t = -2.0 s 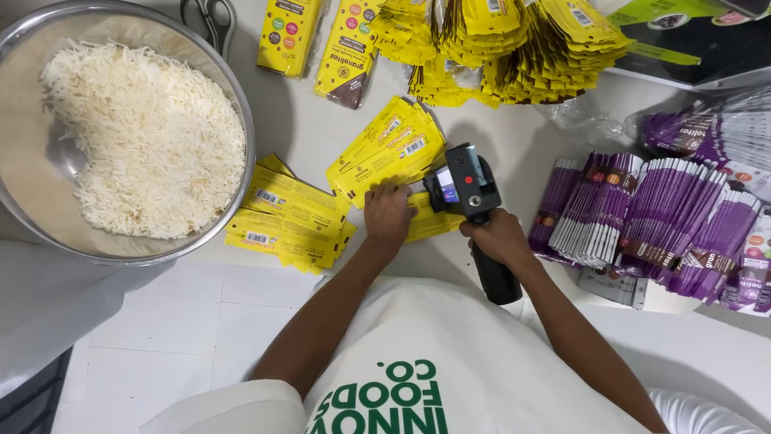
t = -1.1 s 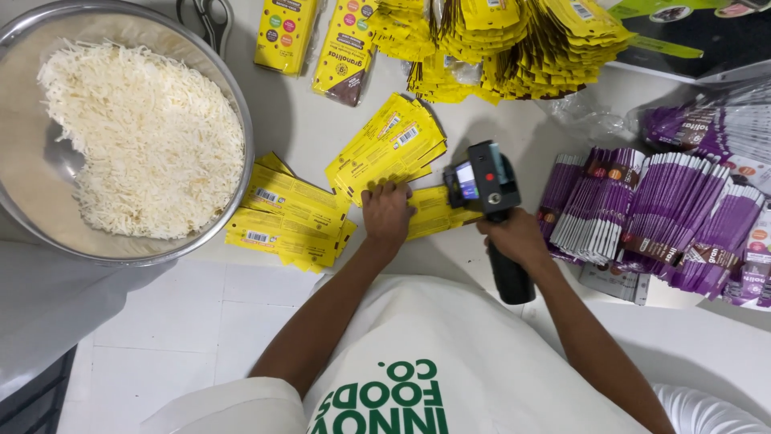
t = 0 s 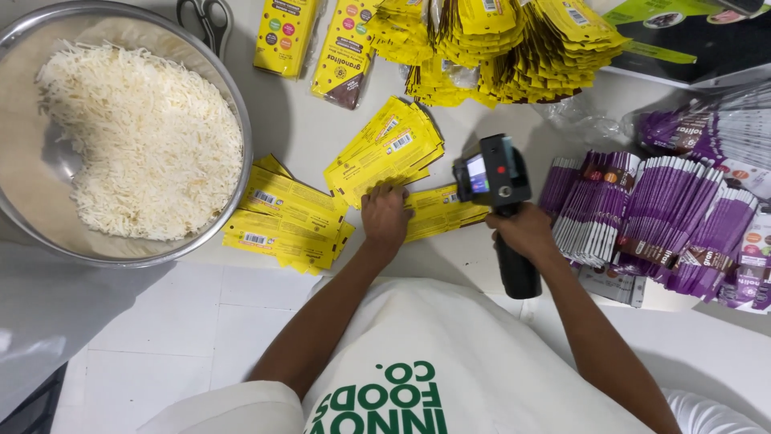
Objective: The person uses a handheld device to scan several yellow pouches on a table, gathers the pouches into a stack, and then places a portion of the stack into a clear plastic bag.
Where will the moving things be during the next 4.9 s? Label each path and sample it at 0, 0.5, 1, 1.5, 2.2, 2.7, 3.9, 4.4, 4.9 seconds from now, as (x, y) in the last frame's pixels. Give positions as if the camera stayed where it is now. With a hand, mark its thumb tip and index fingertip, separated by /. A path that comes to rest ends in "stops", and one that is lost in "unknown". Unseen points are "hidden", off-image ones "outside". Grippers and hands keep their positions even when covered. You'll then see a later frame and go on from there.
black handheld printer: (500, 184) (526, 183) (476, 195) (473, 196) (491, 192) (515, 187) (466, 198) (510, 186) (498, 186)
yellow pouch: (436, 209) (419, 172) (397, 155) hidden hidden hidden hidden hidden hidden
yellow pouch: hidden hidden hidden hidden hidden (436, 209) (390, 154) hidden hidden
yellow pouch: hidden hidden hidden hidden hidden hidden (427, 219) (401, 158) (399, 159)
left hand: (409, 213)/(404, 199) (391, 185)/(386, 180) (408, 215)/(404, 206) (410, 210)/(405, 197) (402, 199)/(396, 184) (407, 211)/(401, 207) (410, 212)/(403, 202) (377, 182)/(368, 166) (410, 207)/(405, 203)
right hand: (483, 223)/(493, 225) (502, 218)/(511, 227) (467, 234)/(475, 234) (460, 233)/(468, 237) (473, 230)/(484, 232) (491, 224)/(498, 237) (455, 235)/(465, 236) (489, 224)/(496, 233) (484, 222)/(495, 228)

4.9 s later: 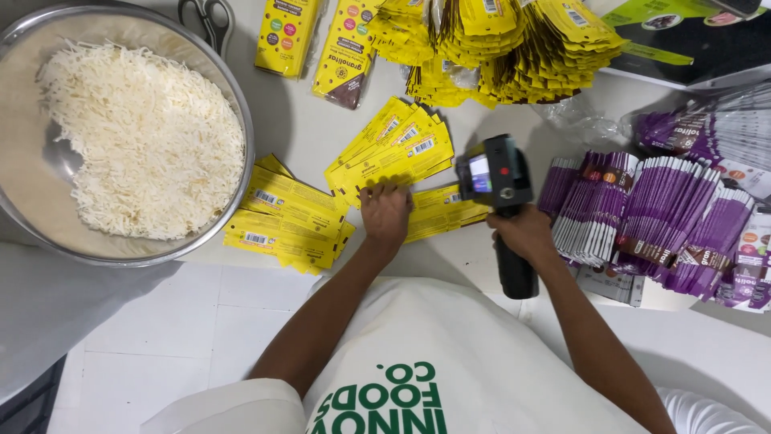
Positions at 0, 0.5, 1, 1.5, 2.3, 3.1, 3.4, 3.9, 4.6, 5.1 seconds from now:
black handheld printer: (500, 184) (466, 200) (517, 190) (503, 187) (468, 201) (466, 198) (521, 184) (469, 201) (512, 194) (506, 191)
yellow pouch: hidden (426, 218) (398, 161) (389, 165) hidden hidden hidden hidden hidden hidden
yellow pouch: hidden hidden hidden hidden hidden (429, 217) (439, 209) (403, 156) hidden hidden
yellow pouch: hidden hidden hidden hidden hidden hidden hidden (429, 217) (398, 157) (395, 157)
left hand: (411, 206)/(406, 201) (413, 214)/(408, 204) (378, 186)/(368, 159) (411, 210)/(406, 201) (413, 215)/(407, 205) (411, 212)/(408, 202) (408, 209)/(406, 205) (414, 214)/(409, 203) (392, 190)/(387, 180) (411, 214)/(408, 205)
right hand: (485, 220)/(496, 226) (460, 237)/(468, 237) (494, 224)/(503, 233) (487, 224)/(496, 228) (460, 239)/(470, 238) (460, 234)/(467, 233) (498, 220)/(508, 226) (464, 237)/(472, 240) (494, 230)/(502, 242) (489, 228)/(500, 236)

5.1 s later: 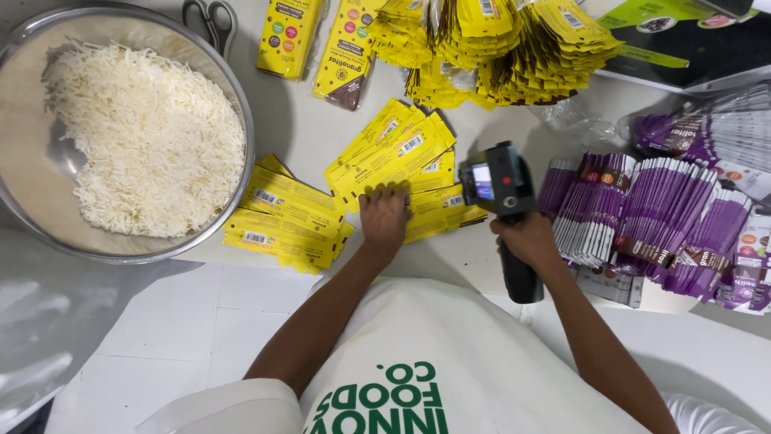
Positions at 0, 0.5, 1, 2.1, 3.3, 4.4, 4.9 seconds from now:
black handheld printer: (502, 192) (529, 188) (532, 189) (471, 200) (517, 184) (540, 217) (470, 218)
yellow pouch: (434, 211) (434, 211) (436, 210) (373, 176) hidden hidden hidden
yellow pouch: hidden hidden hidden (428, 217) (413, 168) (397, 134) (397, 134)
yellow pouch: hidden hidden hidden hidden (436, 207) (455, 221) (448, 228)
left hand: (408, 215)/(405, 205) (408, 214)/(404, 206) (424, 206)/(421, 194) (415, 215)/(408, 206) (409, 210)/(408, 203) (442, 252)/(447, 195) (418, 226)/(415, 213)
right hand: (485, 228)/(496, 236) (504, 222)/(519, 218) (502, 226)/(519, 221) (464, 239)/(475, 240) (498, 220)/(505, 225) (511, 247)/(519, 258) (460, 253)/(470, 256)

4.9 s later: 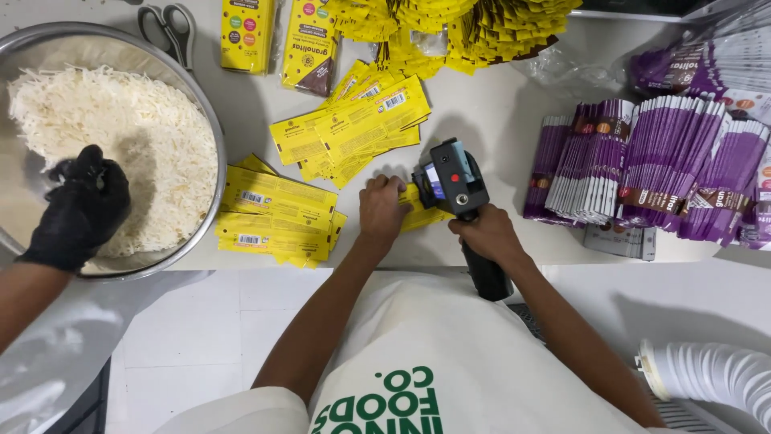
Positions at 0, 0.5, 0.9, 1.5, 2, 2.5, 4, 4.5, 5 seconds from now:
black handheld printer: (455, 190) (521, 178) (526, 181) (458, 187) (475, 182) (514, 170) (457, 185) (478, 181) (509, 171)
yellow pouch: (418, 209) (418, 209) (432, 199) (383, 146) hidden hidden hidden hidden hidden
yellow pouch: hidden hidden hidden hidden (421, 203) (432, 199) (373, 138) hidden hidden
right hand: (449, 228)/(461, 230) (493, 214)/(505, 222) (491, 218)/(516, 216) (453, 229)/(464, 231) (461, 224)/(473, 229) (489, 209)/(500, 217) (446, 225)/(460, 228) (461, 223)/(473, 230) (483, 208)/(496, 225)

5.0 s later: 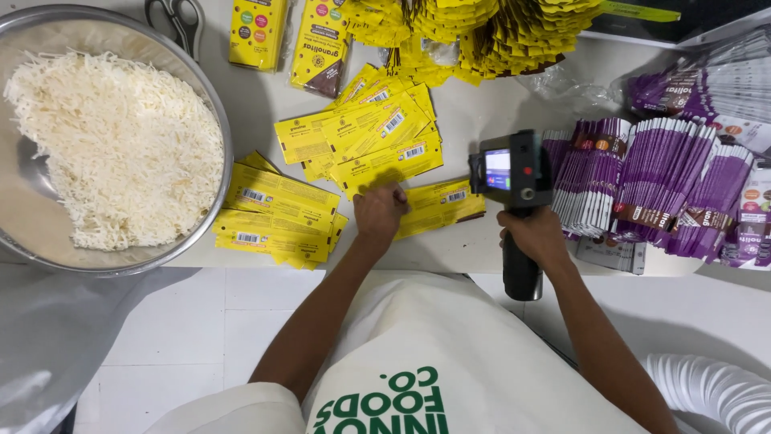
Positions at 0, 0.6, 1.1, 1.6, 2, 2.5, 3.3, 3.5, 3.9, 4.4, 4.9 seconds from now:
black handheld printer: (516, 182) (495, 186) (466, 195) (530, 183) (531, 187) (483, 192) (517, 185) (505, 183) (482, 184) (470, 191) (524, 175)
yellow pouch: (432, 206) (380, 149) hidden hidden hidden hidden hidden hidden hidden hidden hidden
yellow pouch: hidden hidden hidden (436, 205) (423, 180) (380, 152) hidden hidden hidden hidden hidden
yellow pouch: hidden hidden hidden hidden hidden hidden (430, 199) (394, 158) (390, 159) hidden hidden
left hand: (406, 209)/(402, 205) (408, 206)/(404, 200) (407, 211)/(401, 203) (406, 211)/(401, 204) (393, 193)/(389, 190) (406, 212)/(402, 205) (399, 202)/(394, 193) (387, 184)/(375, 163) (407, 204)/(407, 195) (411, 210)/(408, 193) (406, 206)/(405, 200)
right hand: (488, 217)/(499, 234) (480, 226)/(489, 232) (459, 234)/(467, 240) (501, 219)/(519, 219) (499, 222)/(516, 226) (472, 231)/(485, 235) (487, 224)/(500, 235) (486, 220)/(494, 232) (468, 224)/(478, 229) (458, 231)/(469, 233) (493, 215)/(511, 214)

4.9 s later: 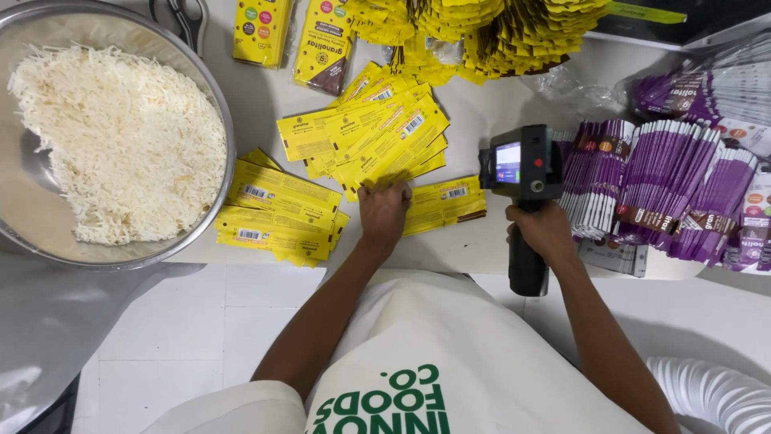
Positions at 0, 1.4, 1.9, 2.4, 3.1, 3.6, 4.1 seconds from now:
black handheld printer: (526, 175) (526, 188) (523, 185) (533, 183) (520, 191) (477, 184) (483, 187)
yellow pouch: (435, 203) (395, 143) (395, 143) (395, 143) hidden hidden hidden
yellow pouch: hidden (438, 204) (438, 204) (438, 204) (400, 155) (398, 153) hidden
left hand: (407, 204)/(406, 198) (414, 206)/(416, 193) (442, 223)/(442, 210) (452, 186)/(435, 180) (375, 156)/(365, 131) (412, 203)/(412, 188) (410, 194)/(408, 179)
right hand: (495, 214)/(512, 213) (492, 223)/(512, 227) (499, 222)/(517, 225) (501, 219)/(516, 221) (496, 227)/(504, 239) (462, 224)/(473, 228) (468, 226)/(480, 234)

